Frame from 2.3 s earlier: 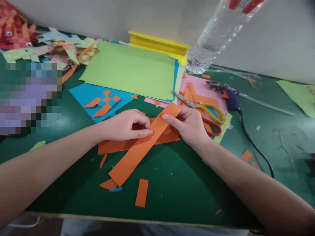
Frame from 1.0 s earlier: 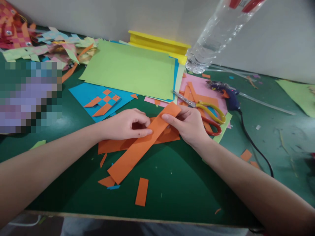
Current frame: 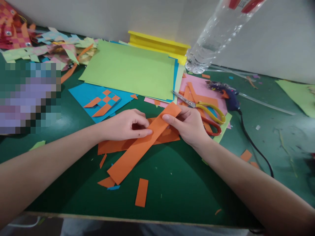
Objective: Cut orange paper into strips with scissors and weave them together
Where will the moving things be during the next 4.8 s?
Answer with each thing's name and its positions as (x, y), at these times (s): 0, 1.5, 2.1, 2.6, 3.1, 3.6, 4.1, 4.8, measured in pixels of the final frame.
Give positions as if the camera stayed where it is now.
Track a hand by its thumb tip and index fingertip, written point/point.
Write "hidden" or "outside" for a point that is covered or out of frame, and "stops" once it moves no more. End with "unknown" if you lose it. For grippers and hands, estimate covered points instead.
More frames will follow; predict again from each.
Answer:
right hand: (162, 116)/(163, 118) (157, 122)/(154, 123) (157, 120)/(159, 128) (157, 120)/(158, 128) (159, 121)/(159, 129) (159, 118)/(164, 131) (162, 115)/(166, 133) (160, 118)/(166, 133)

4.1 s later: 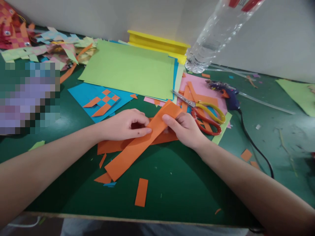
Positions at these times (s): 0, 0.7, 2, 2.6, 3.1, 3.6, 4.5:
long orange paper strips: (144, 140) (144, 140) (147, 134) (147, 132) stops
left hand: (153, 131)/(136, 134) (151, 129)/(134, 131) (151, 125)/(132, 126) stops
right hand: (162, 115)/(166, 132) (160, 118)/(166, 133) (155, 123)/(168, 133) stops

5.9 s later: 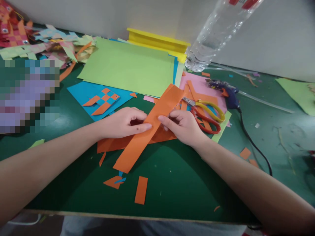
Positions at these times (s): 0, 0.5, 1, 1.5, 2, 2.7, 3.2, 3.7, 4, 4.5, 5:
long orange paper strips: (150, 128) (151, 125) (153, 123) (154, 121) (157, 118) (158, 118) (157, 117) (158, 114) (157, 115) (159, 113) (160, 113)
right hand: (156, 117)/(167, 130) (156, 119)/(164, 130) (156, 117)/(166, 129) (157, 119)/(165, 129) (157, 116)/(166, 129) (156, 117)/(166, 129) (155, 121)/(162, 128) (155, 119)/(165, 129) (155, 120)/(165, 129) (155, 123)/(160, 128) (154, 121)/(165, 128)

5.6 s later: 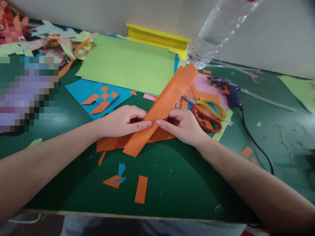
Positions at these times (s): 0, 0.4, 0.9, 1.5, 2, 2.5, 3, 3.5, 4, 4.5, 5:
long orange paper strips: (160, 111) (160, 111) (161, 111) (161, 110) (162, 109) (163, 107) (165, 106) (166, 106) (162, 100) (163, 98) (167, 94)
left hand: (151, 123)/(132, 124) (151, 123)/(132, 124) (152, 123)/(134, 126) (151, 123)/(132, 125) (151, 125)/(132, 125) (151, 124)/(134, 126) (150, 124)/(133, 125) (151, 124)/(135, 127) (151, 122)/(135, 124) (151, 123)/(138, 127) (152, 123)/(138, 126)
right hand: (155, 122)/(162, 128) (154, 122)/(164, 128) (154, 122)/(166, 129) (154, 122)/(166, 128) (155, 121)/(164, 127) (154, 123)/(162, 127) (155, 120)/(165, 127) (157, 116)/(168, 130) (154, 124)/(158, 128) stops

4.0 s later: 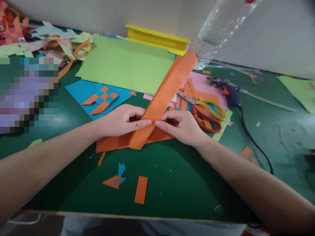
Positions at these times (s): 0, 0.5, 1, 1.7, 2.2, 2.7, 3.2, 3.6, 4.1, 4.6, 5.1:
long orange paper strips: (161, 101) (163, 99) (166, 95) (165, 91) (164, 90) (167, 87) (167, 83) (166, 83) (163, 80) (168, 72) (165, 73)
left hand: (151, 122)/(134, 125) (151, 124)/(137, 127) (152, 124)/(137, 127) (152, 124)/(143, 129) (152, 124)/(146, 128) (153, 125)/(147, 128) (152, 125)/(149, 127) (152, 124)/(149, 126) (152, 124)/(148, 126) (153, 124)/(150, 125) (151, 123)/(146, 126)

